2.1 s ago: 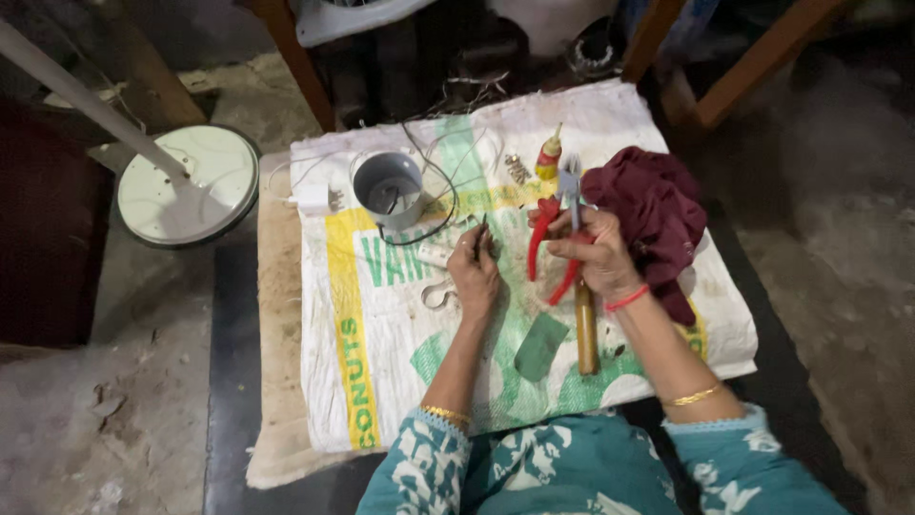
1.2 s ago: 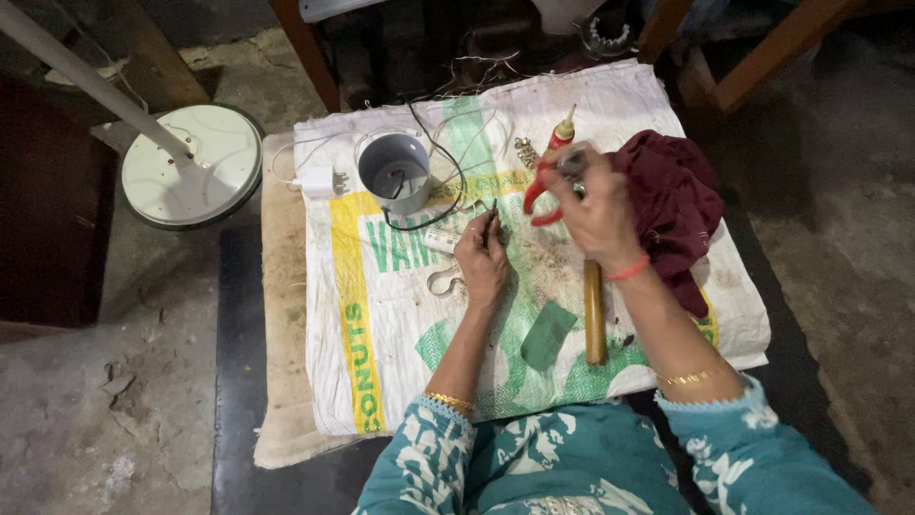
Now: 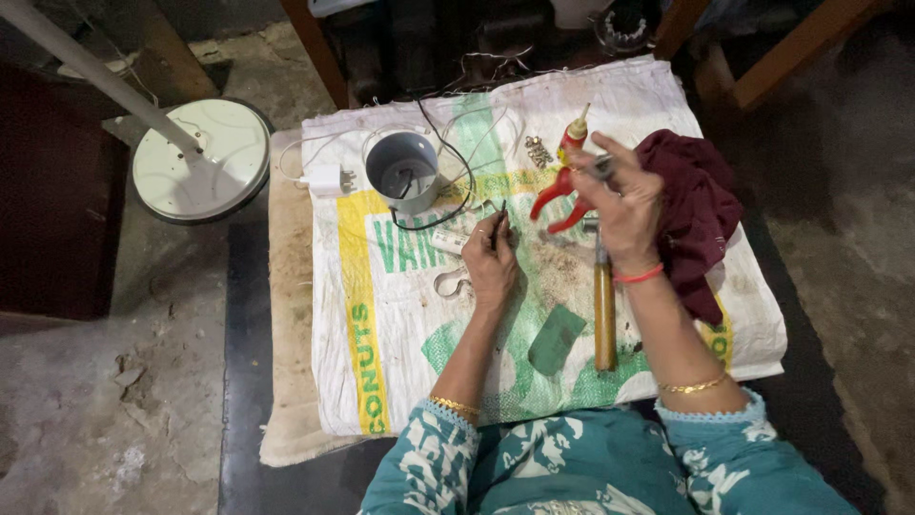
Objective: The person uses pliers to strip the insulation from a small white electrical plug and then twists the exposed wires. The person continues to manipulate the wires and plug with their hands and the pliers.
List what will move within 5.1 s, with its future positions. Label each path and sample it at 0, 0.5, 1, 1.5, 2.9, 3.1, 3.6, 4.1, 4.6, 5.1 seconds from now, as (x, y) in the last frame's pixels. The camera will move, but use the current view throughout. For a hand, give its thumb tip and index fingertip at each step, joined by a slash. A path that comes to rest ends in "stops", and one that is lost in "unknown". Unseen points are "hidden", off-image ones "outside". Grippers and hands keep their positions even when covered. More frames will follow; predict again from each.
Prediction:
red-handled pliers: (575, 189) (569, 197) (567, 196) (596, 180) (547, 241) (552, 241) (554, 239) (554, 242) (554, 237) (569, 229)
right hand: (573, 173)/(567, 171) (563, 174)/(561, 163) (556, 185)/(558, 177) (556, 187)/(576, 170) (564, 269)/(570, 258) (564, 277)/(564, 267) (569, 279)/(563, 266) (570, 279)/(569, 270) (586, 263)/(580, 239) (590, 261)/(586, 247)

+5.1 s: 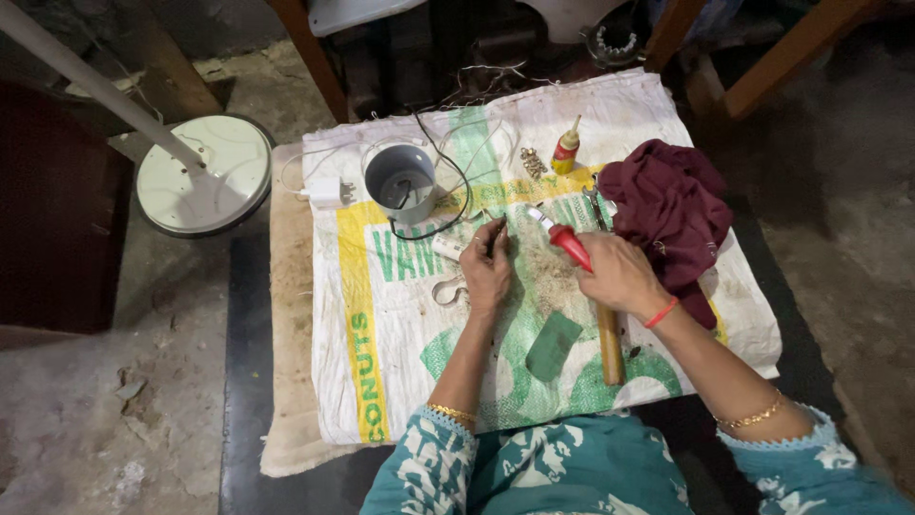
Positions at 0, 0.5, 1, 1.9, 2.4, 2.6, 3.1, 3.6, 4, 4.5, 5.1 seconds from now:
red-handled pliers: (565, 240) (554, 249) (555, 250) (565, 243) (561, 244) (559, 246) (553, 247) (569, 241) (551, 250) stops
right hand: (585, 272)/(581, 258) (575, 285)/(564, 277) (576, 282)/(566, 273) (590, 269)/(587, 250) (584, 276)/(573, 266) (579, 277)/(567, 269) (577, 273)/(570, 252) (586, 273)/(579, 261) (571, 281)/(558, 272) (569, 283)/(562, 273) (569, 279)/(557, 264)

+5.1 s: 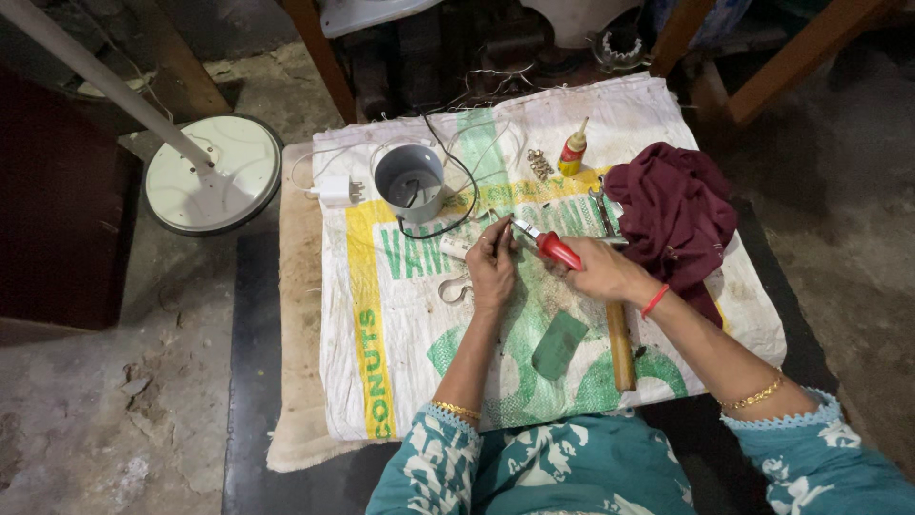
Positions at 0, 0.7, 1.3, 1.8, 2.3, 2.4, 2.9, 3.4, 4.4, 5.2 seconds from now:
red-handled pliers: (552, 248) (548, 255) (570, 287) stops
left hand: (508, 232)/(510, 218) (503, 229)/(509, 227) (507, 228)/(513, 229) (509, 228)/(514, 229) (508, 231)/(513, 231) (509, 232)/(515, 232) (507, 230)/(514, 231) (512, 233)/(514, 236) stops
right hand: (574, 275)/(561, 260) (574, 286)/(563, 277) (524, 227)/(517, 208) (523, 221)/(521, 213) (527, 229)/(523, 222) (525, 227)/(526, 226) (521, 226)/(521, 218) (525, 226)/(528, 223) (520, 219)/(531, 224) (537, 204)/(542, 209)

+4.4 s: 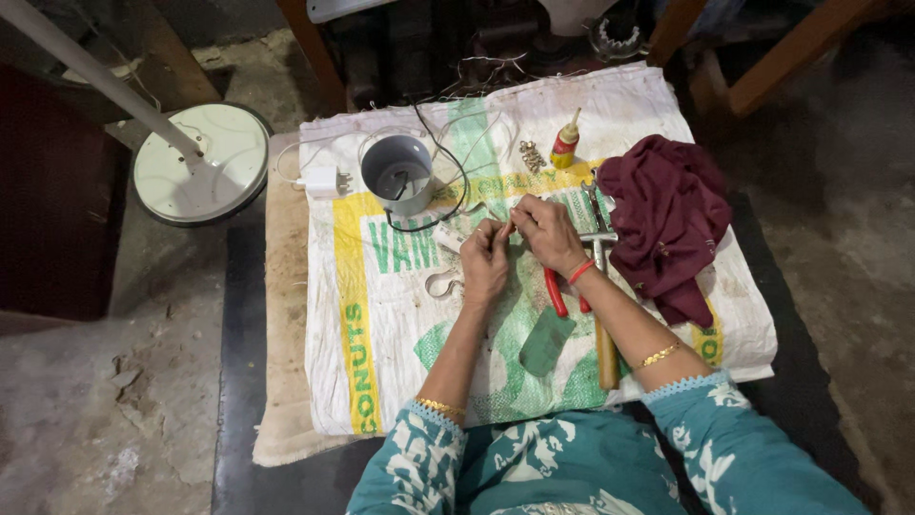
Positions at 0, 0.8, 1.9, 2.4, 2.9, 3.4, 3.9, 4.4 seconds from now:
red-handled pliers: (558, 285) (558, 285) (545, 262) (524, 263) (524, 261) (529, 274) (537, 261) (523, 264)
right hand: (511, 213)/(522, 218) (528, 199)/(533, 203) (556, 288)/(548, 278) (545, 292)/(548, 279) (550, 284)/(542, 269) (549, 297)/(527, 283) (549, 286)/(537, 268) (543, 285)/(545, 279)

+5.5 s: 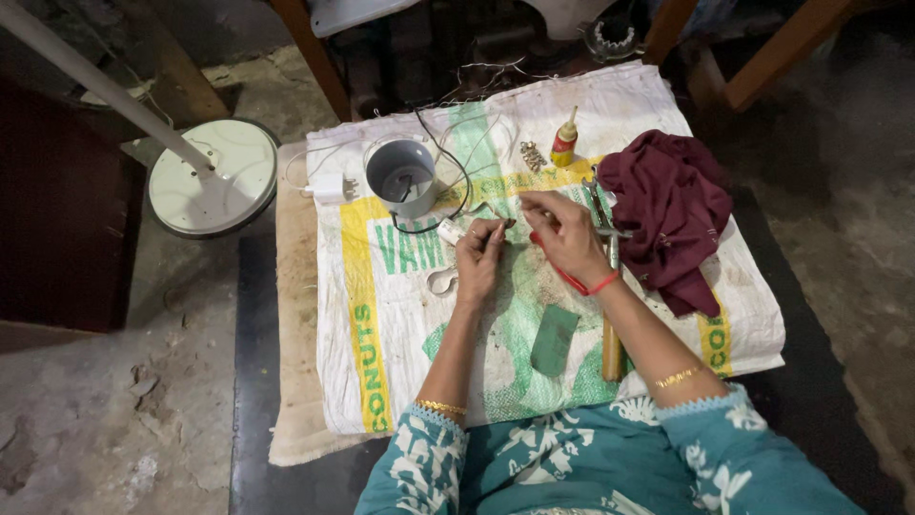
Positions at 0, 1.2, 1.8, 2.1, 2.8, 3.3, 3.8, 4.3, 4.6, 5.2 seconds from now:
left hand: (502, 228)/(508, 226) (509, 236)/(506, 234) (513, 234)/(508, 238) (515, 236)/(509, 241) (509, 234)/(505, 238) (507, 234)/(506, 235) (509, 238)/(507, 226) (512, 239)/(506, 235) (515, 243)/(508, 236) (512, 233)/(509, 215)
right hand: (532, 216)/(527, 200) (511, 226)/(522, 224) (515, 215)/(515, 215) (528, 205)/(524, 205) (515, 224)/(511, 218) (515, 227)/(513, 221) (513, 223)/(513, 219) (507, 213)/(514, 217) (508, 212)/(517, 218) (540, 191)/(528, 200)

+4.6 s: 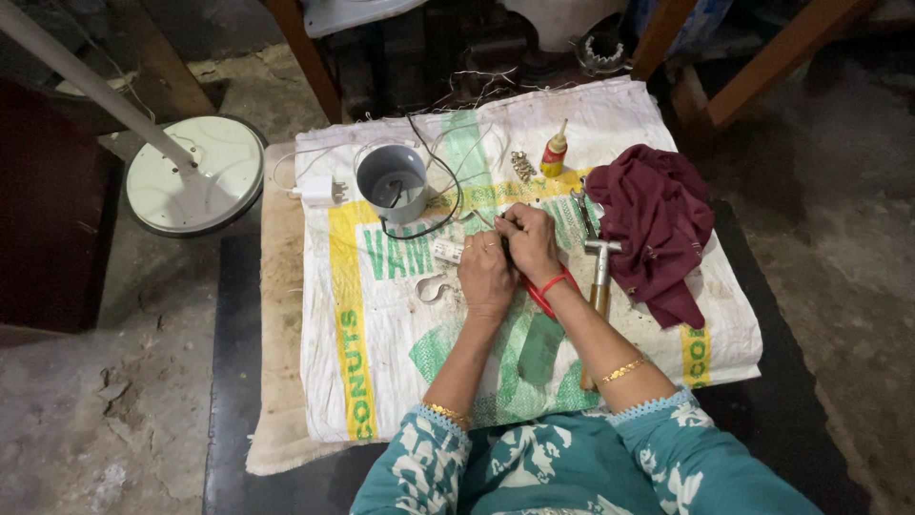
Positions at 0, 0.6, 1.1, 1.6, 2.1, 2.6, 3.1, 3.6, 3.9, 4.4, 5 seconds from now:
red-handled pliers: (533, 288) (533, 288) (506, 259) (524, 259) (489, 258) (480, 254) (491, 254) (476, 252) (475, 253) (480, 257) (487, 261)
left hand: (504, 251)/(497, 244) (501, 241)/(499, 223) (493, 233)/(489, 218) (490, 232)/(489, 219) (485, 234)/(485, 217) stops
right hand: (498, 220)/(506, 227) (529, 201)/(518, 209) (521, 288)/(540, 254) (547, 287)/(540, 274) (519, 293)/(524, 269) (515, 291)/(522, 265) (528, 289)/(529, 268) (514, 290)/(522, 264) (517, 289)/(522, 266) (522, 290)/(525, 270) (529, 285)/(530, 265)

